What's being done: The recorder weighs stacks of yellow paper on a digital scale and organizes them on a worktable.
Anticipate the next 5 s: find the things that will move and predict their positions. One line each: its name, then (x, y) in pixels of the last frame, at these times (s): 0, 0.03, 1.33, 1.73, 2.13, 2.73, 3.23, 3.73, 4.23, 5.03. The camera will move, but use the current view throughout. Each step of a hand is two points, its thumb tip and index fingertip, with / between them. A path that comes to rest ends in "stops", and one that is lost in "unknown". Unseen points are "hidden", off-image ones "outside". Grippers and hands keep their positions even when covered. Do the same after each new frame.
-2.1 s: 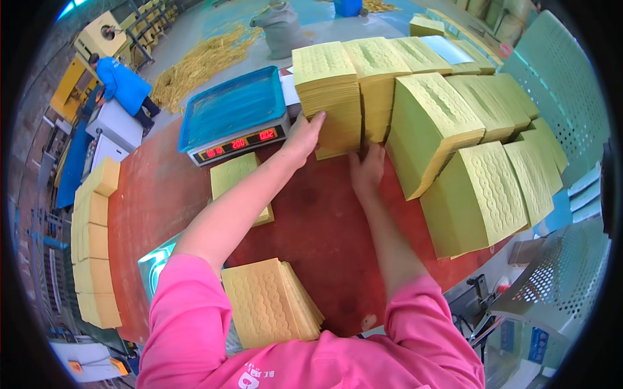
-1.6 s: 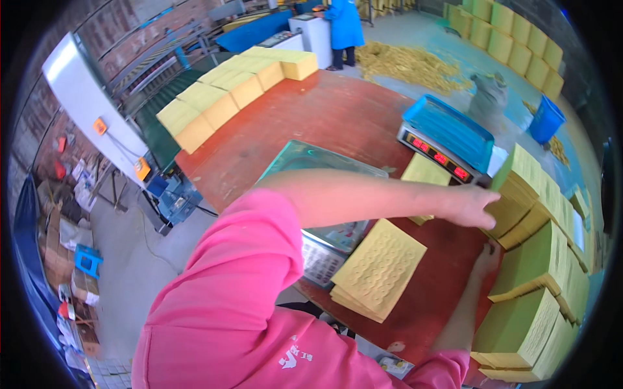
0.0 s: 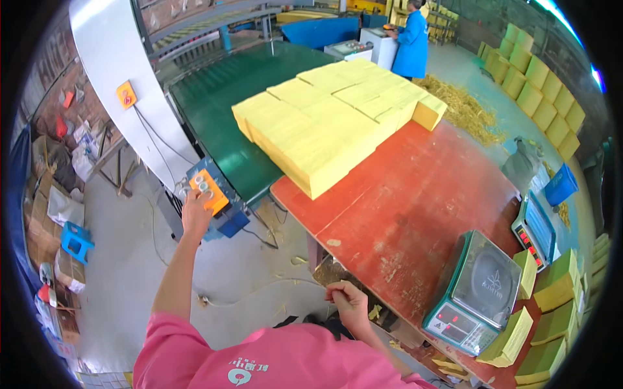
yellow paper stack: (429, 112) (429, 112) (429, 112) (429, 112) (429, 112) (459, 143) (460, 175) (415, 242) (375, 285) (515, 277)
left hand: (209, 211)/(209, 195) (206, 213)/(207, 197) (209, 207)/(212, 190) (220, 169)/(219, 156) (447, 147)/(454, 137) (483, 134)/(483, 121) (483, 171)/(480, 157) (439, 242)/(444, 225) (386, 290)/(394, 265) (496, 276)/(502, 273)
right hand: (335, 293)/(330, 290) (333, 291)/(328, 289) (309, 293)/(306, 287) (386, 309)/(393, 296) (393, 294)/(400, 281) (363, 321)/(368, 308) (388, 302)/(395, 292) (378, 322)/(379, 316) (384, 319)/(377, 305) (512, 295)/(535, 273)

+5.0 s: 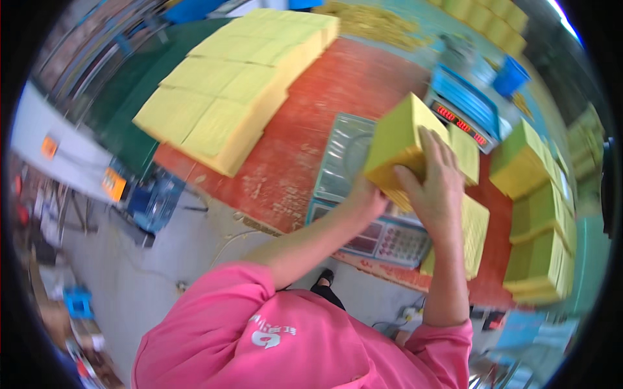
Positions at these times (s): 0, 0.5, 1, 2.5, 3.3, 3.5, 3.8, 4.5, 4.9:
yellow paper stack: (407, 146) (396, 148) (394, 170) (394, 170) (394, 170) (394, 170) (394, 170) (386, 157) (386, 157)
yellow paper stack: (222, 139) (222, 139) (240, 144) (218, 203) (426, 111) (428, 111) (428, 114) (413, 104) (401, 145)
left hand: (384, 154)/(396, 148) (291, 176)/(304, 180) (235, 160)/(227, 123) (193, 214)/(207, 197) (411, 67)/(404, 75) (413, 72)/(401, 76) (404, 73)/(391, 82) (380, 100)/(387, 103) (260, 145)/(277, 145)
right hand: (403, 170)/(428, 131) (391, 184)/(398, 144) (281, 213)/(284, 176) (268, 214)/(288, 199) (444, 123)/(431, 128) (442, 126)/(428, 130) (437, 130)/(425, 132) (436, 134)/(422, 127) (436, 271)/(432, 254)

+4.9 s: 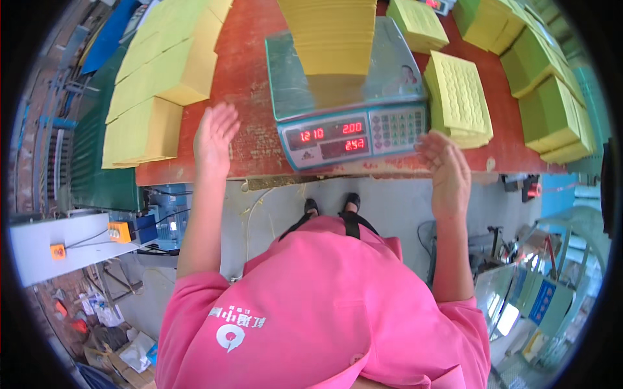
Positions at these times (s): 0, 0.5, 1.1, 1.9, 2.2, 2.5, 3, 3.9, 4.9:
teal digital scale with steel platter: (348, 102) (345, 106) (334, 98) stops
thin bundle of yellow paper: hidden hidden hidden hidden hidden outside outside outside (459, 96)
left hand: (205, 110)/(224, 102) (270, 89)/(297, 99) (262, 80)/(280, 83) outside outside outside outside (303, 31)/(329, 11) (457, 132)/(448, 109)
right hand: (445, 149)/(432, 132) (420, 153)/(426, 141) (397, 161)/(407, 146) (408, 193)/(411, 177) (411, 198)/(411, 186) (408, 195)/(406, 185) (400, 189)/(397, 179) (417, 21)/(374, 5) (487, 115)/(485, 94)

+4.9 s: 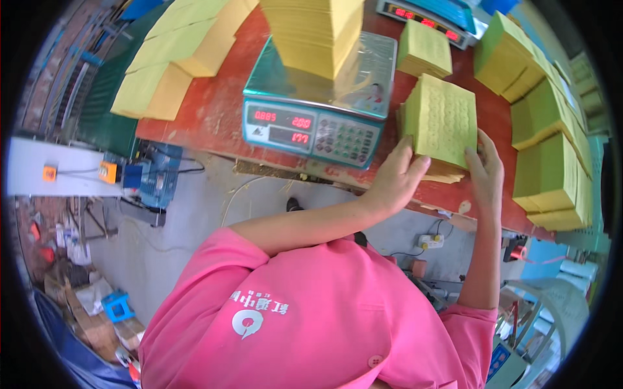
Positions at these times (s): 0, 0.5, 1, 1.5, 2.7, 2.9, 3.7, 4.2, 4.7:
few yellow paper sheets: hidden hidden (447, 119) (464, 138) outside outside hidden hidden hidden
left hand: (426, 158)/(425, 134) (423, 169)/(412, 134) (432, 164)/(442, 149) (434, 152)/(437, 151) outside outside (179, 46)/(186, 48) (197, 55)/(204, 57) (204, 26)/(215, 29)
right hand: (470, 150)/(475, 130) (472, 154)/(475, 138) (487, 180)/(494, 169) (495, 206)/(493, 193) outside outside (444, 59)/(442, 45) (436, 81)/(433, 64) (435, 81)/(431, 66)

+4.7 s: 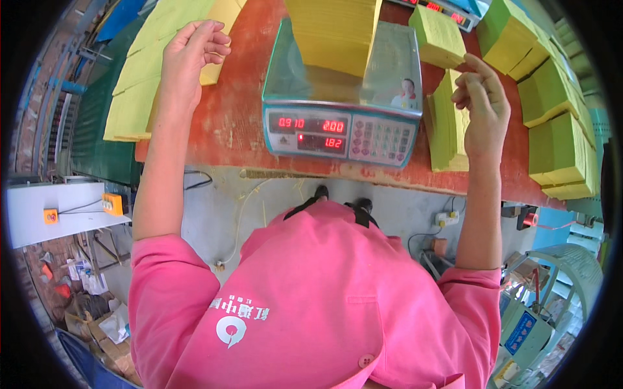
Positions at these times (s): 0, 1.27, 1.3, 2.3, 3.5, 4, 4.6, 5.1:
yellow paper stack: (334, 52) (334, 52) (334, 52) (334, 52) (336, 95) (374, 88) (515, 112) (509, 105)
yellow paper stack: (334, 15) (334, 15) (334, 15) (334, 15) (308, 22) (323, 8) (513, 69) (521, 68)
few yellow paper sheets: hidden outside outside (475, 118) stops
left hand: (210, 29)/(222, 32) outside (420, 22)/(425, 19) (262, 142)/(265, 136) outside outside (524, 56)/(511, 61) (529, 65)/(516, 69)
right hand: (471, 81)/(464, 65) (483, 68)/(454, 51) (493, 65)/(458, 46) (511, 125)/(516, 104) (364, 135)/(353, 131) (397, 120)/(376, 105) (522, 119)/(507, 109) (506, 120)/(507, 117)

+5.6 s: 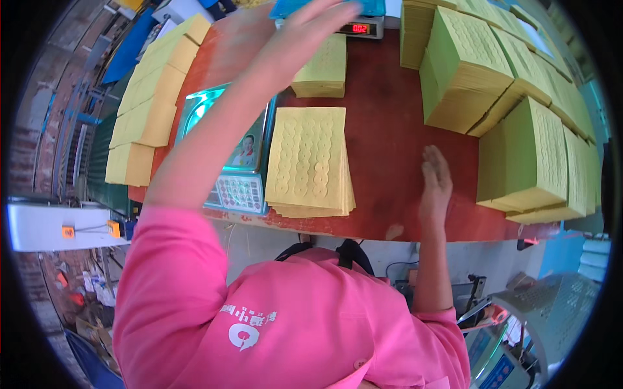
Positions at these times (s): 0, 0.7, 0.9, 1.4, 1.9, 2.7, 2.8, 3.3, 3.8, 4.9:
yellow paper stack: (151, 124) (151, 124) (161, 125) (171, 143) (167, 204) (196, 120) (191, 120) (186, 120) stops
yellow paper stack: hidden (153, 93) (153, 93) (153, 93) (153, 93) (153, 93) (153, 93) (174, 84) (179, 91) (165, 153)
yellow paper stack: (134, 164) (134, 164) (134, 164) (131, 170) (127, 175) stops
left hand: (351, 13)/(351, 0) (139, 140)/(134, 130) (149, 110)/(145, 102) (164, 139)/(157, 121) (154, 202)/(150, 185) (180, 144)/(198, 147) (156, 128)/(169, 122) (174, 87)/(160, 76) (174, 101)/(167, 79) (154, 131)/(165, 118)
right hand: (429, 164)/(432, 148) (177, 199)/(174, 196) (162, 208)/(163, 205) (180, 223)/(182, 222) (178, 240)/(182, 219) (198, 154)/(180, 124) (191, 159)/(178, 126) (155, 169)/(147, 150) (151, 154)/(146, 137) (162, 152)/(165, 133)

